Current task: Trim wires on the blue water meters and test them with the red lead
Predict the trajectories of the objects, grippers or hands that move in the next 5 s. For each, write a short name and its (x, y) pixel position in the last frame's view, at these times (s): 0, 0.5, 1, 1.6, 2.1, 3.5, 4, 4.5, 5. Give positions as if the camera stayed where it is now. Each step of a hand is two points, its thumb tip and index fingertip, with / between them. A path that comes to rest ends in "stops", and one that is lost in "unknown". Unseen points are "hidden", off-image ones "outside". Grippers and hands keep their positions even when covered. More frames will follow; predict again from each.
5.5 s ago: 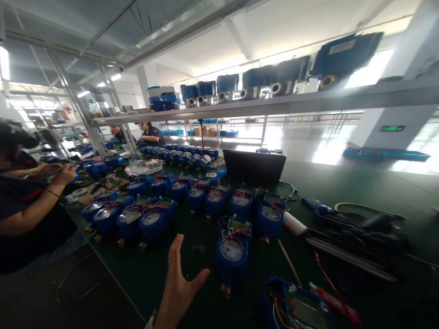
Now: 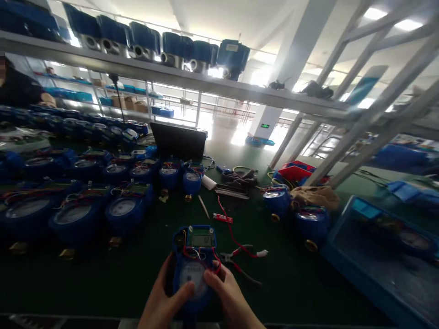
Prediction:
blue water meter: (194, 267) (195, 264) (194, 258) (195, 253) (196, 252) (200, 250) stops
red and grey cutting pliers: (237, 261) (237, 261) (237, 261) (237, 261) (237, 258) (221, 251) (220, 255) (219, 253) (219, 248)
red test lead: (230, 232) (233, 231) (249, 204) (256, 210) stops
left hand: (192, 272)/(177, 251) (186, 268)/(167, 248) (177, 252)/(171, 233) (183, 266)/(189, 273) (193, 254)/(198, 257) (195, 250)/(190, 263) (195, 259)/(195, 264) (191, 266)/(193, 270) (189, 270)/(192, 275)
right hand: (204, 270)/(197, 262) (256, 260)/(251, 248) (255, 245)/(252, 244) (242, 256)/(240, 234) (253, 270)/(235, 249) (235, 281)/(211, 285) (231, 285)/(210, 298) (228, 284)/(211, 300) (226, 282)/(220, 299)

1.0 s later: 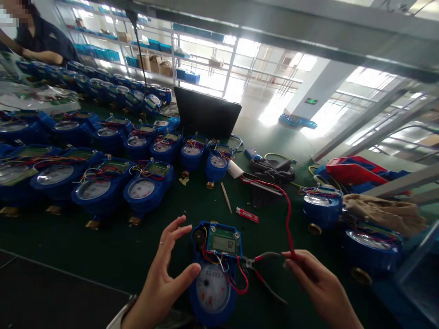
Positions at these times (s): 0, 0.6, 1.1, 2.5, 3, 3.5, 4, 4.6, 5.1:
blue water meter: (215, 271) (217, 267) (220, 269) (226, 274) (229, 275) (228, 273) (227, 272) (221, 273) (220, 270)
red and grey cutting pliers: (261, 270) (261, 270) (258, 263) (259, 302) (257, 306) (258, 306) (260, 301) (272, 278) (263, 261)
red test lead: (288, 210) (301, 223) (301, 223) (301, 223) (301, 223) (301, 223) (301, 223) (301, 223) (297, 206)
left hand: (195, 259)/(190, 231) (202, 281)/(210, 294) (216, 272)/(222, 276) (221, 276)/(212, 287) (221, 294)/(220, 296) (215, 300)/(216, 302) (211, 303)/(215, 310) (212, 255)/(207, 218) (222, 271)/(223, 228)
right hand: (288, 263)/(280, 255) (266, 266)/(267, 240) (275, 279)/(255, 250) outside/(238, 325) outside outside outside (272, 270)/(268, 261) (281, 226)/(281, 231)

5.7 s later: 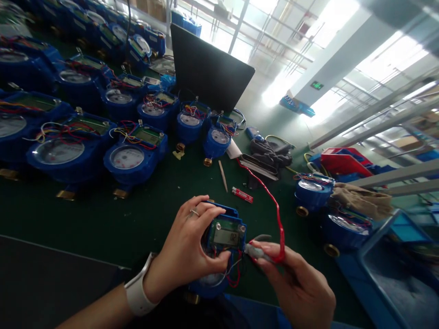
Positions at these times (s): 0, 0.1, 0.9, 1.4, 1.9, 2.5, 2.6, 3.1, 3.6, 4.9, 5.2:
red test lead: (278, 210) (273, 207) (267, 202) (264, 201) (261, 200) (257, 200) (258, 200) (258, 200) (267, 202) (262, 201) (263, 201)
right hand: (258, 258)/(261, 250) (257, 258)/(258, 250) (257, 255)/(257, 246) (257, 256)/(256, 247) (254, 254)/(253, 246) (250, 255)/(250, 246) (250, 254)/(249, 245) (251, 255)/(249, 246) (263, 259)/(264, 249) (253, 255)/(253, 248) (254, 255)/(253, 246)

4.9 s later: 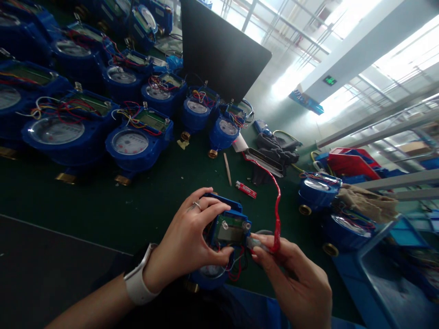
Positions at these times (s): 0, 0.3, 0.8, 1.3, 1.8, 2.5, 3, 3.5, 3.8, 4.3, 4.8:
red test lead: (279, 197) (278, 197) (278, 198) (279, 197) (291, 201) (275, 200) (278, 197) stops
right hand: (257, 251)/(258, 243) (258, 251)/(259, 242) (257, 252)/(258, 242) (258, 251)/(259, 241) (274, 254)/(276, 245) (259, 253)/(260, 246) (260, 250)/(262, 243) (259, 253)/(259, 246) stops

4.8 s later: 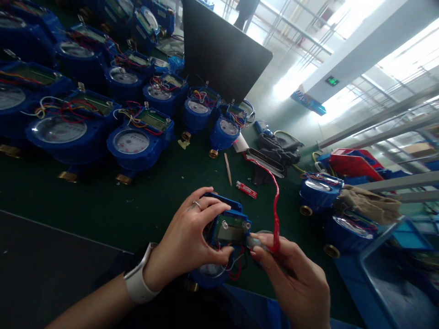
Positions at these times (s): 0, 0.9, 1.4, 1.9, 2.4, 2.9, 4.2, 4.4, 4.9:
blue water meter: (222, 242) (222, 244) (223, 225) (219, 231) (222, 242) stops
left hand: (228, 245)/(233, 211) (221, 242)/(233, 209) (221, 248)/(227, 208) (213, 236)/(227, 206) (220, 234)/(231, 208) (222, 236)/(233, 208) stops

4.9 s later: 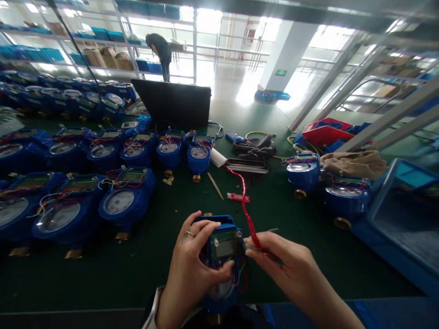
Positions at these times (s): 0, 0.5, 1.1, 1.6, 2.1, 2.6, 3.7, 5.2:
red test lead: (244, 199) (254, 199) (250, 202) stops
right hand: (250, 249)/(246, 248) (259, 251)/(254, 246) (255, 255)/(250, 251) (257, 255)/(251, 249) (256, 256)/(251, 252) (253, 254)/(247, 249) stops

